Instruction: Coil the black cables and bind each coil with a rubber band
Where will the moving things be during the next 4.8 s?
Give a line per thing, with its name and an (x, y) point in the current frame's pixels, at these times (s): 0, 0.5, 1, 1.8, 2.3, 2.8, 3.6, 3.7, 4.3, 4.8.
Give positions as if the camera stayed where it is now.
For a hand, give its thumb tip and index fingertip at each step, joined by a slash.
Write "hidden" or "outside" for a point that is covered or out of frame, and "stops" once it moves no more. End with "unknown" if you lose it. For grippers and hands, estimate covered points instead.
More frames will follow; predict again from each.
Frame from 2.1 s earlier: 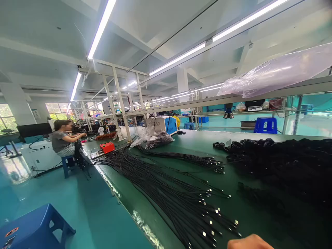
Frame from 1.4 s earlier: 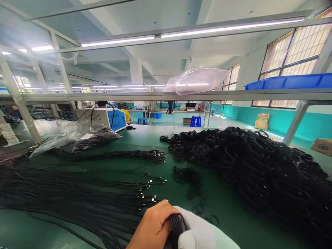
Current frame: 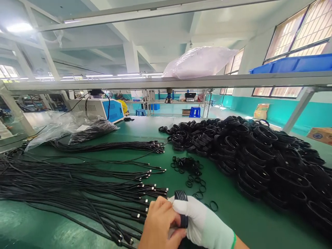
black cable: (181, 209) (181, 224) (222, 173) (197, 194) (194, 184) (192, 190) (189, 202) (187, 206) (184, 208) (177, 203)
black rubber band: hidden hidden hidden (180, 195) (184, 205) (189, 214) hidden hidden hidden hidden
left hand: (180, 234)/(177, 234) (169, 210)/(172, 210) (182, 191)/(186, 193) (175, 194)/(171, 200) unknown
right hand: (175, 204)/(177, 216) (173, 233)/(164, 232) (219, 164)/(210, 163) (196, 197)/(185, 190) (188, 203)/(181, 185) unknown

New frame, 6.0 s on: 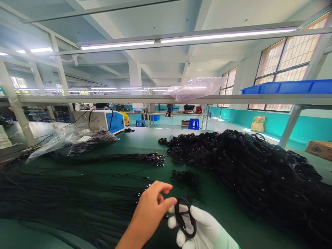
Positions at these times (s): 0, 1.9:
left hand: (169, 199)/(171, 194) (176, 211)/(182, 220)
right hand: (190, 210)/(172, 211) (179, 236)/outside

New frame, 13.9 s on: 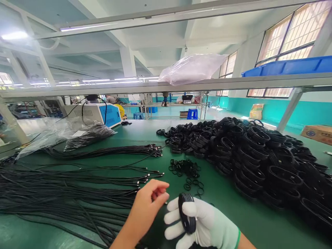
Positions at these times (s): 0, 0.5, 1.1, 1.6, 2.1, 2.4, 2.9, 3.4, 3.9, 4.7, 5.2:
black cable: (187, 213) (212, 178) (195, 193) (191, 200) (186, 208) (182, 209) (188, 207) (191, 206) (183, 215) (174, 211) (173, 210)
black rubber band: hidden hidden hidden hidden (173, 208) (183, 216) (175, 216) hidden hidden hidden hidden
left hand: (165, 195)/(169, 189) (187, 206)/(192, 206) (185, 192)/(180, 198) (171, 225)/(176, 224) (173, 228)/(177, 201) (177, 228)/(185, 200) (172, 217)/(177, 227) (173, 194)/(176, 186) (171, 201)/(186, 198) (166, 197)/(180, 194) (167, 194)/(178, 193)
right hand: (184, 209)/(170, 209) (207, 169)/(201, 168) (183, 188)/(183, 184) unknown

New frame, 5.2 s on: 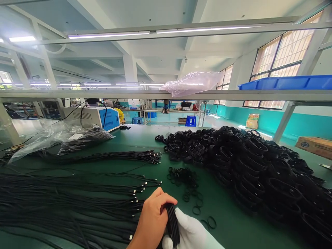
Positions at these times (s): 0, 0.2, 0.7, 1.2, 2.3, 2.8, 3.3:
black cable: (172, 223) (172, 223) (176, 222) (174, 218) (178, 220) (174, 211) (176, 217)
left hand: (166, 205)/(177, 204) (165, 206)/(176, 206) (167, 215)/(175, 200) (165, 210)/(177, 203) (170, 220)/(179, 199) (163, 202)/(176, 192) (167, 206)/(179, 201)
right hand: (177, 210)/(161, 221) (179, 206)/(160, 219) (181, 206)/(163, 221) (175, 230)/(167, 215) (180, 208)/(167, 214) (179, 205)/(170, 198) (169, 232)/(165, 209)

